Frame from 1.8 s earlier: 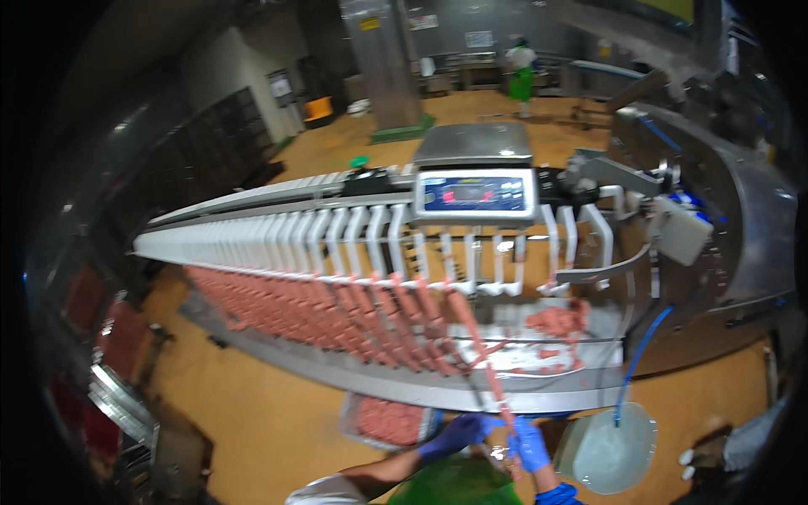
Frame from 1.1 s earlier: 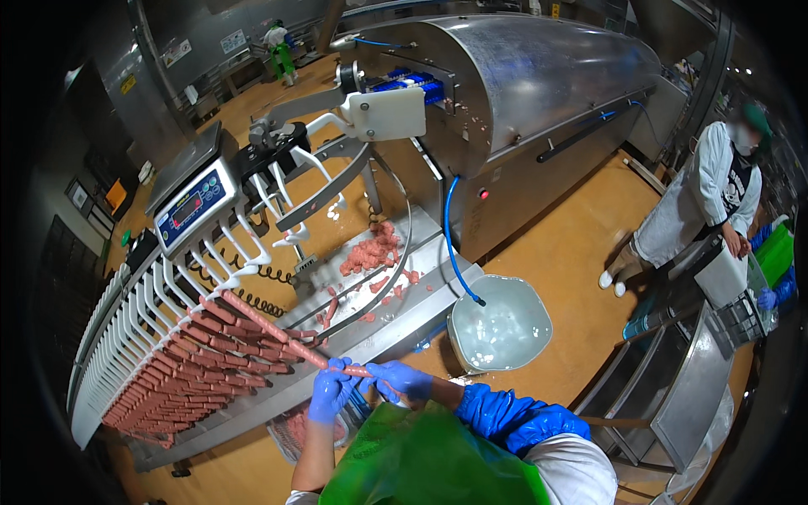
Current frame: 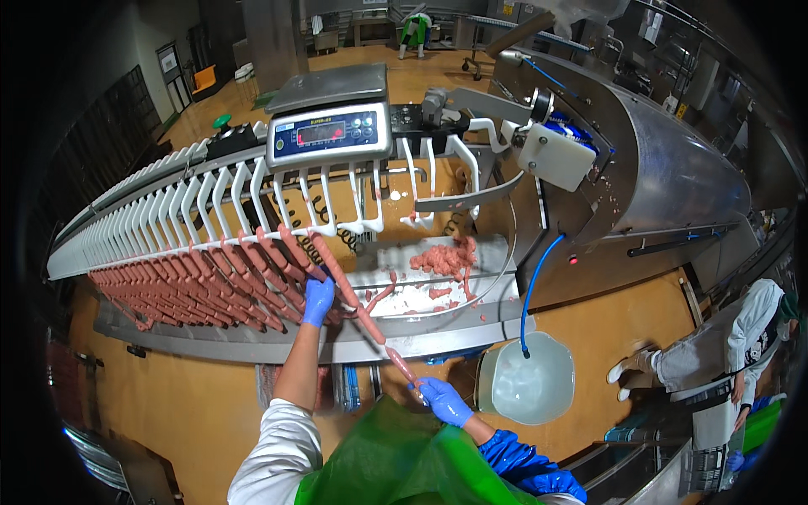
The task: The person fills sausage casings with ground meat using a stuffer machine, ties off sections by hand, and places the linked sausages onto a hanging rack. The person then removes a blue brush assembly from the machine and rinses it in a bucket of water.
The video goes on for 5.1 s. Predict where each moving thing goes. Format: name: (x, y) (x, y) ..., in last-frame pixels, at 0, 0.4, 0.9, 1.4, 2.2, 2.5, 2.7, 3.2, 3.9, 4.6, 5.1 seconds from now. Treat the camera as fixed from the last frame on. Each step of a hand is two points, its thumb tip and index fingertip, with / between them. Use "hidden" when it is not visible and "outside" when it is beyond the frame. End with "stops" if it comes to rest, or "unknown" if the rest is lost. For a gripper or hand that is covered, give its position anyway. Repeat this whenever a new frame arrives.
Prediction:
linked sausage strand: (360, 313) (350, 315) (342, 311) (353, 309) (346, 306) (351, 300) (350, 306) (316, 319) (318, 323) (332, 321) (316, 309)
left hand: (332, 274)/(330, 269) (376, 365)/(376, 371) (386, 379)/(391, 372) (403, 377)/(400, 387) (385, 362)/(393, 365) (398, 358)/(389, 359) (397, 367)/(392, 361) (321, 380)/(313, 356) (294, 381)/(300, 388) (309, 385)/(315, 387) (272, 378)/(269, 376)
right hand: (420, 387)/(413, 384) (414, 377)/(417, 375) (387, 383)/(386, 377) (384, 393)/(372, 375) (387, 373)/(390, 363) (389, 390)/(387, 389) (397, 390)/(397, 393) (501, 444)/(503, 445) (307, 387)/(311, 389) (315, 399)/(313, 388) (326, 383)/(330, 370)

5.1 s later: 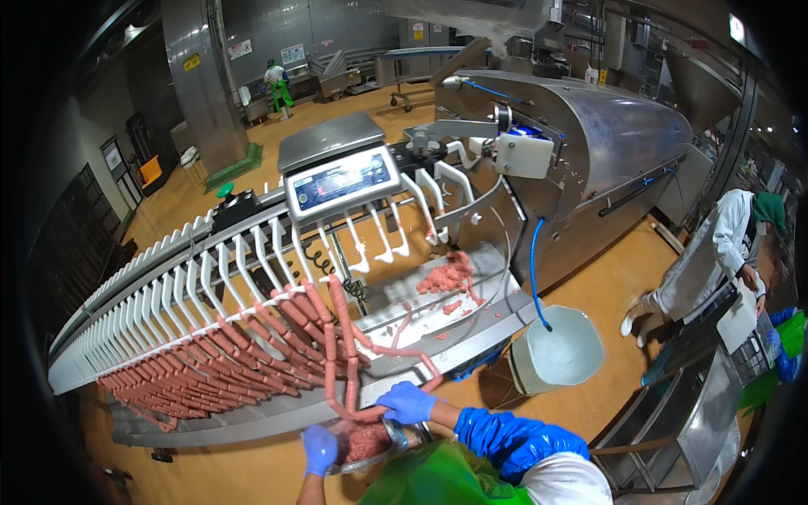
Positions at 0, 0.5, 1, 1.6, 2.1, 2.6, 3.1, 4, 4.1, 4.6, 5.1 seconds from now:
linked sausage strand: (353, 353) (350, 334) stops
curved steel machine hood: (621, 126) (621, 126) (621, 126) (621, 126) (606, 132) (615, 84) (566, 52) stops
left hand: (330, 435)/(326, 435) (520, 379)/(517, 372) (550, 363)/(548, 365) (569, 218)/(576, 219) (599, 198)/(606, 201) (651, 99)/(654, 105) (618, 164)/(614, 172) (599, 327)/(593, 338) (602, 311)/(595, 321) (578, 296)/(573, 307) (563, 193)/(559, 198)
right hand: (390, 416)/(388, 403) (549, 391)/(551, 383) (628, 365)/(627, 373) (649, 285)/(645, 288) (643, 204)/(634, 205) (673, 122)/(668, 117) (655, 140)/(651, 141) (632, 271)/(631, 273) (628, 271)/(629, 273) (610, 245)/(606, 249) (549, 178)/(547, 178)

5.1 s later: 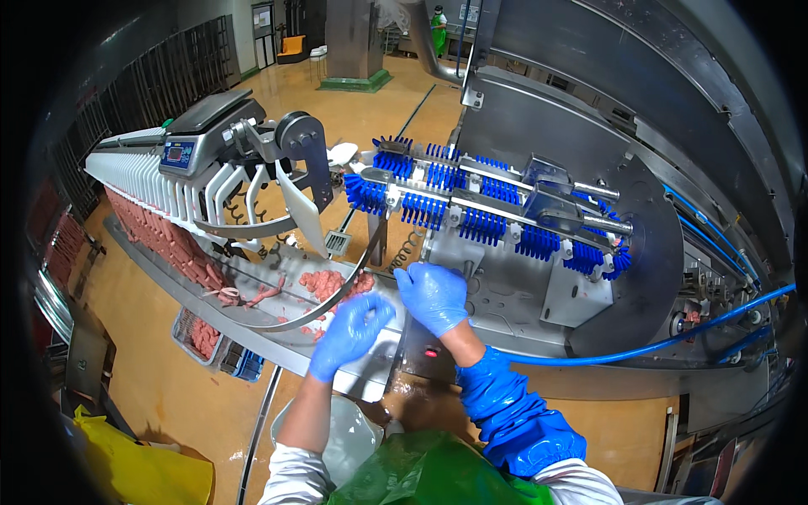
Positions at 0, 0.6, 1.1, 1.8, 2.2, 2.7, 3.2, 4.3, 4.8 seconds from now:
left hand: (394, 313)/(392, 314) (386, 172)/(363, 167) (377, 187)/(360, 177) (375, 217)/(371, 184) (380, 224)/(370, 189) (390, 235)/(374, 189) (386, 221)/(376, 205) (370, 218)/(370, 184) (379, 222)/(372, 188)
right hand: (407, 276)/(415, 273) (419, 250)/(421, 264) (416, 276)/(421, 278) (566, 233)/(564, 224) (589, 213)/(589, 217) (583, 221)/(571, 203) (366, 72)/(333, 16) (619, 224)/(618, 226) (623, 209)/(627, 204)

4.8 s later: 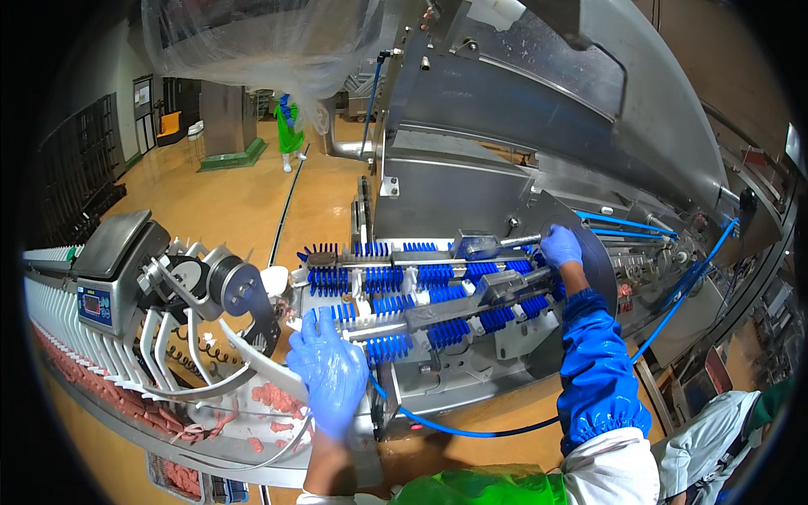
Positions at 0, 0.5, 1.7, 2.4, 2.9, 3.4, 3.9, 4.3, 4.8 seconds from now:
left hand: (344, 348)/(325, 316) (341, 344)/(324, 313) outside outside stops
right hand: (545, 242)/(547, 235) (461, 222)/(466, 244) (446, 238)/(445, 236) (360, 275)/(258, 105) (448, 262)/(441, 260) (451, 268)/(446, 265) (414, 297)/(415, 292) (471, 238)/(473, 241) (474, 245)/(479, 256)

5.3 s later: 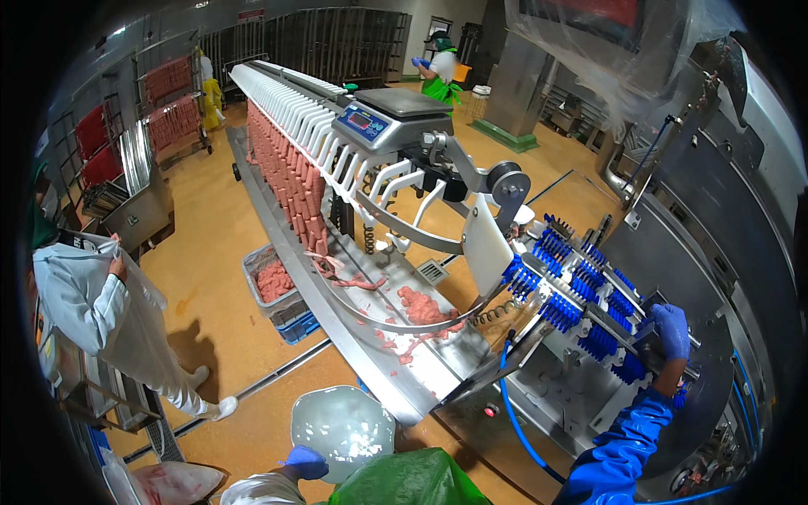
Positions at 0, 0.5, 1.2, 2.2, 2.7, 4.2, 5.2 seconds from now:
sausage hanging conveyor with white hooks: (341, 202) (341, 202) (341, 202) (341, 202) (341, 202) (341, 202) (354, 237)
left hand: (324, 466)/(315, 466) (324, 466)/(315, 466) (325, 467)/(315, 467) (326, 467)/(319, 469) (319, 464)/(313, 464) (386, 444)/(380, 443) (439, 315)/(433, 310)
right hand: (657, 308)/(654, 319) (657, 307)/(655, 318) (657, 307)/(655, 319) (658, 306)/(657, 318) (648, 308)/(649, 309) (563, 342)/(563, 333) (557, 340)/(553, 351)

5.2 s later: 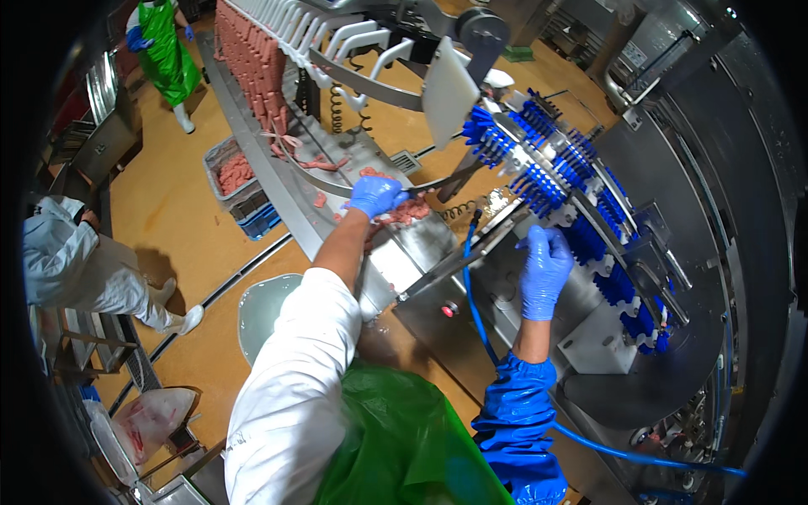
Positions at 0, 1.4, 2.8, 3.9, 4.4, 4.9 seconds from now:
sausage hanging conveyor with white hooks: (316, 114) (322, 95) (363, 162) stops
small white plastic block: hidden hidden hidden (378, 264) (408, 277) (494, 343)
small white plastic block: hidden hidden hidden (399, 291) (445, 306) (511, 364)
left hand: (401, 197)/(395, 191) (374, 158)/(368, 156) (251, 201)/(259, 187) (355, 249)/(380, 242) (387, 258)/(422, 262) (483, 344)/(495, 334)
right hand: (533, 230)/(527, 243) (537, 239)/(532, 253) (554, 235)/(549, 246) (408, 290)/(395, 284) (453, 300)/(425, 287) (499, 368)/(486, 349)

